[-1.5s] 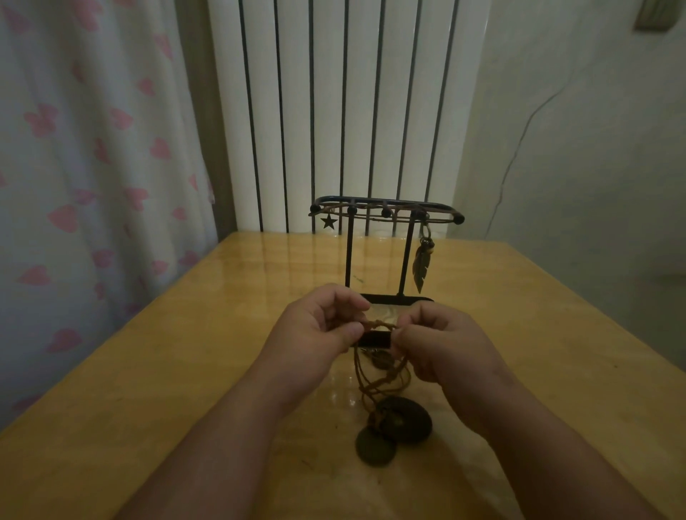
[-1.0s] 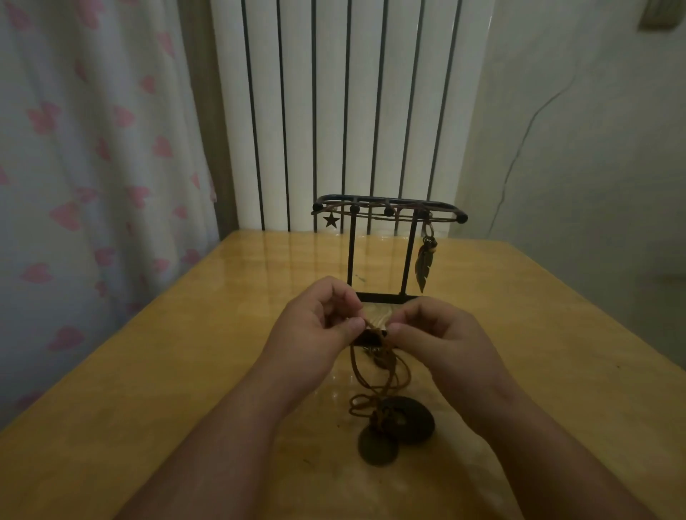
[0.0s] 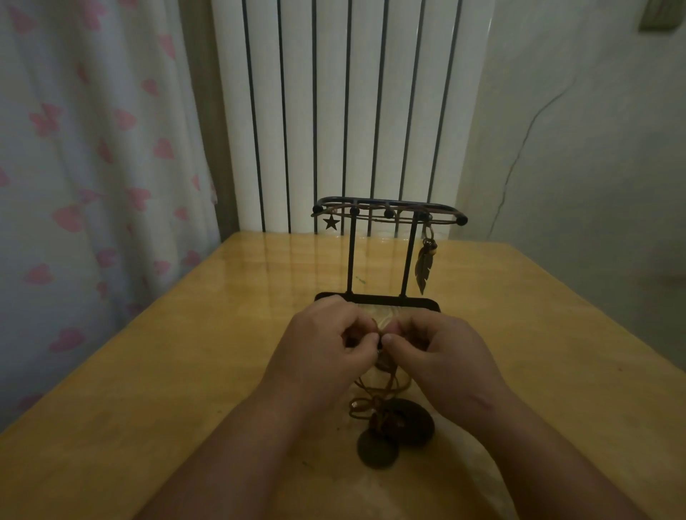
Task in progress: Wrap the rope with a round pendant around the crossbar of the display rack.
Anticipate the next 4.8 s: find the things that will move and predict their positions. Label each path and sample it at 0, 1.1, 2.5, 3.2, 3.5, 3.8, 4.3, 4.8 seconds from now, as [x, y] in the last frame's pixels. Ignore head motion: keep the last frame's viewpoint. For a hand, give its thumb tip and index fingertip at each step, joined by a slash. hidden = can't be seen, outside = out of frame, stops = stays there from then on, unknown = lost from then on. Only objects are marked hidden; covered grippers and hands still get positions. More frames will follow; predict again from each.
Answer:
left hand: [377, 334]/[381, 336] [370, 337]/[374, 348] [376, 350]/[374, 360] [375, 341]/[379, 354] [374, 338]/[378, 352] [372, 338]/[377, 352] [373, 342]/[375, 354] [377, 348]/[376, 359]
right hand: [383, 333]/[376, 343] [376, 338]/[370, 351] [369, 351]/[376, 353] stops

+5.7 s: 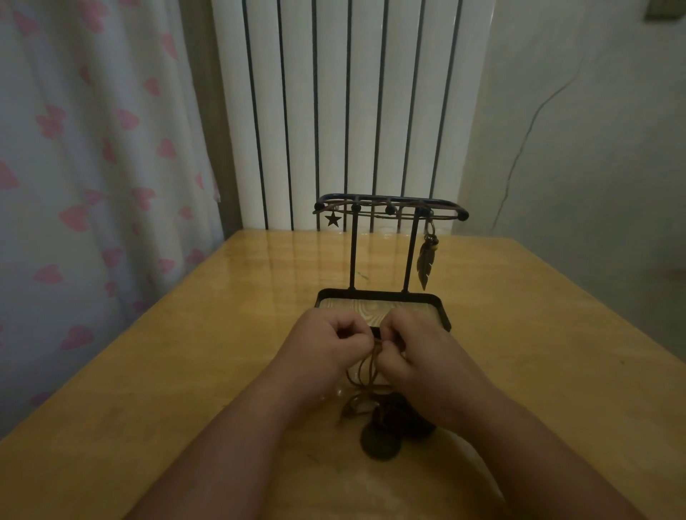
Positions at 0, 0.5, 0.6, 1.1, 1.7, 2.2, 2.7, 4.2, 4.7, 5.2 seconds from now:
brown cord necklace with round pendants: [381, 403] [382, 401] [382, 401] [382, 400] [382, 402] [384, 399] [384, 399] [384, 390] stops
left hand: [372, 339]/[382, 350] [370, 333]/[372, 342] [372, 337]/[373, 345] [368, 331]/[372, 341] [375, 332]/[378, 340] [366, 326]/[369, 339] [375, 324]/[379, 334] [335, 321]/[344, 299] [357, 306]/[366, 297] [375, 334]/[378, 327]
right hand: [371, 341]/[377, 346] [374, 334]/[370, 333] [372, 340]/[372, 344] [378, 340]/[379, 341] [376, 342]/[377, 343] [381, 330]/[377, 332] [382, 327]/[377, 332] [413, 317]/[399, 325] [410, 302]/[388, 314] [415, 315]/[408, 326]

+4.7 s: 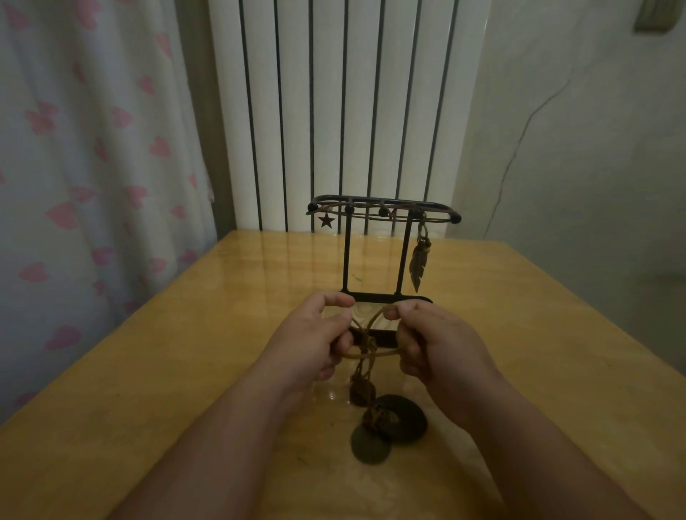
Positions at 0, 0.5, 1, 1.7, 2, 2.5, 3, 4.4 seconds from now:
brown cord necklace with round pendants: [373, 393] [373, 393] [373, 393] [372, 392] [373, 396] [375, 390] [375, 393] [382, 382]
left hand: [349, 308]/[358, 298] [367, 336]/[370, 329] [380, 343]/[387, 336] [371, 332]/[376, 348] [375, 336]/[379, 352] [351, 320]/[367, 313] [357, 316]/[370, 315] [334, 298]/[342, 284]
right hand: [402, 304]/[380, 315] [407, 317]/[400, 328] [408, 312]/[403, 327] [408, 313]/[403, 314] [386, 325]/[368, 302] [400, 305]/[383, 332] [431, 293]/[418, 300] [372, 340]/[371, 337]

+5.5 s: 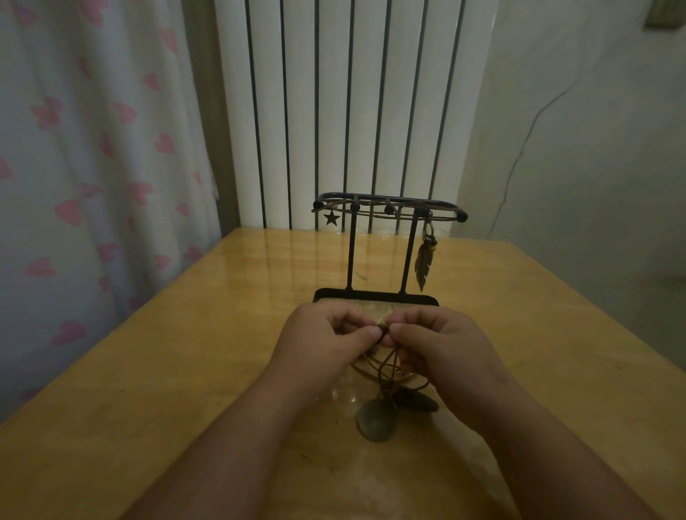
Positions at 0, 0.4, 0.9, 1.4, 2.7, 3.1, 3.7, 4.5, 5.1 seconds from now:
left hand: [380, 328]/[382, 326] [376, 328]/[381, 334] [374, 321]/[384, 331] [375, 326]/[377, 328] [372, 330]/[380, 346] [371, 328]/[375, 333] [370, 328]/[377, 340] [367, 319]/[376, 338] [371, 321]/[379, 341]
right hand: [393, 327]/[380, 331] [390, 326]/[376, 330] [387, 329]/[381, 328] [385, 325]/[379, 328] [378, 338]/[368, 332] [376, 337]/[377, 336] [373, 336]/[373, 336] [394, 328]/[385, 327] [390, 324]/[379, 329]

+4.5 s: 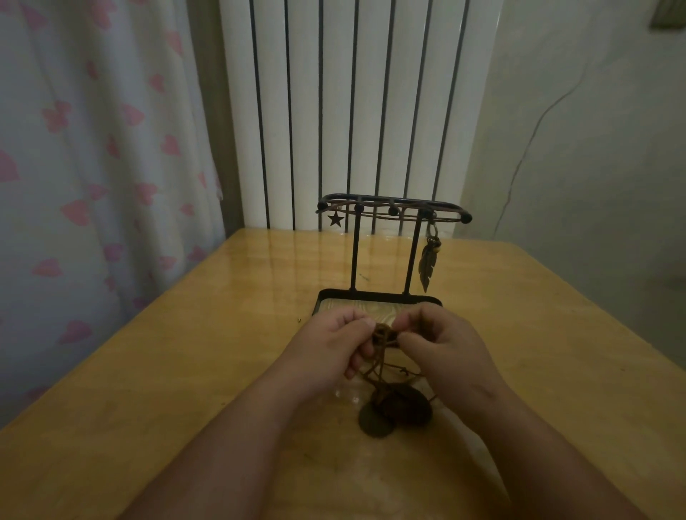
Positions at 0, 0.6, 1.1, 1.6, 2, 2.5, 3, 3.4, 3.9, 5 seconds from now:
brown cord necklace with round pendants: [388, 385] [388, 385] [387, 386] [386, 385] [387, 384] [382, 377] [371, 372] [368, 380] [376, 374] [378, 376]
left hand: [371, 320]/[379, 339] [375, 322]/[383, 341] [377, 321]/[386, 339] [380, 327]/[388, 343] [377, 328]/[386, 344] [360, 316]/[372, 335] [359, 308]/[369, 322] [373, 319]/[383, 334] stops
right hand: [398, 328]/[389, 327] [393, 325]/[383, 329] [389, 324]/[385, 320] [407, 331]/[406, 320] [413, 312]/[400, 311] [448, 309]/[447, 305] [432, 305]/[420, 320] [380, 330]/[378, 318] [446, 294]/[424, 299] [405, 313]/[395, 314]

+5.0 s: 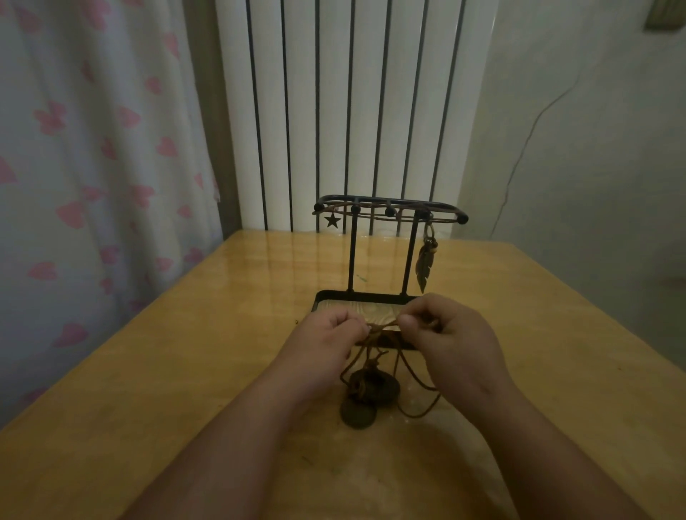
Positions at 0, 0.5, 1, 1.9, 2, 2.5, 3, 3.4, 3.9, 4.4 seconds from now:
left hand: [367, 319]/[376, 336] [358, 324]/[369, 334] [365, 328]/[367, 326] [361, 335]/[368, 334] [361, 335]/[366, 334] [360, 341]/[363, 319] [357, 331]/[374, 319] [347, 323]/[361, 306] [341, 322]/[356, 305] [350, 322]/[357, 309]
right hand: [402, 314]/[392, 315] [438, 294]/[423, 303] [363, 344]/[372, 307] [388, 321]/[383, 327] [386, 324]/[383, 327] [375, 336]/[371, 317] [375, 341]/[364, 318] [394, 323]/[377, 324] [440, 293]/[420, 302] [402, 333]/[391, 297]

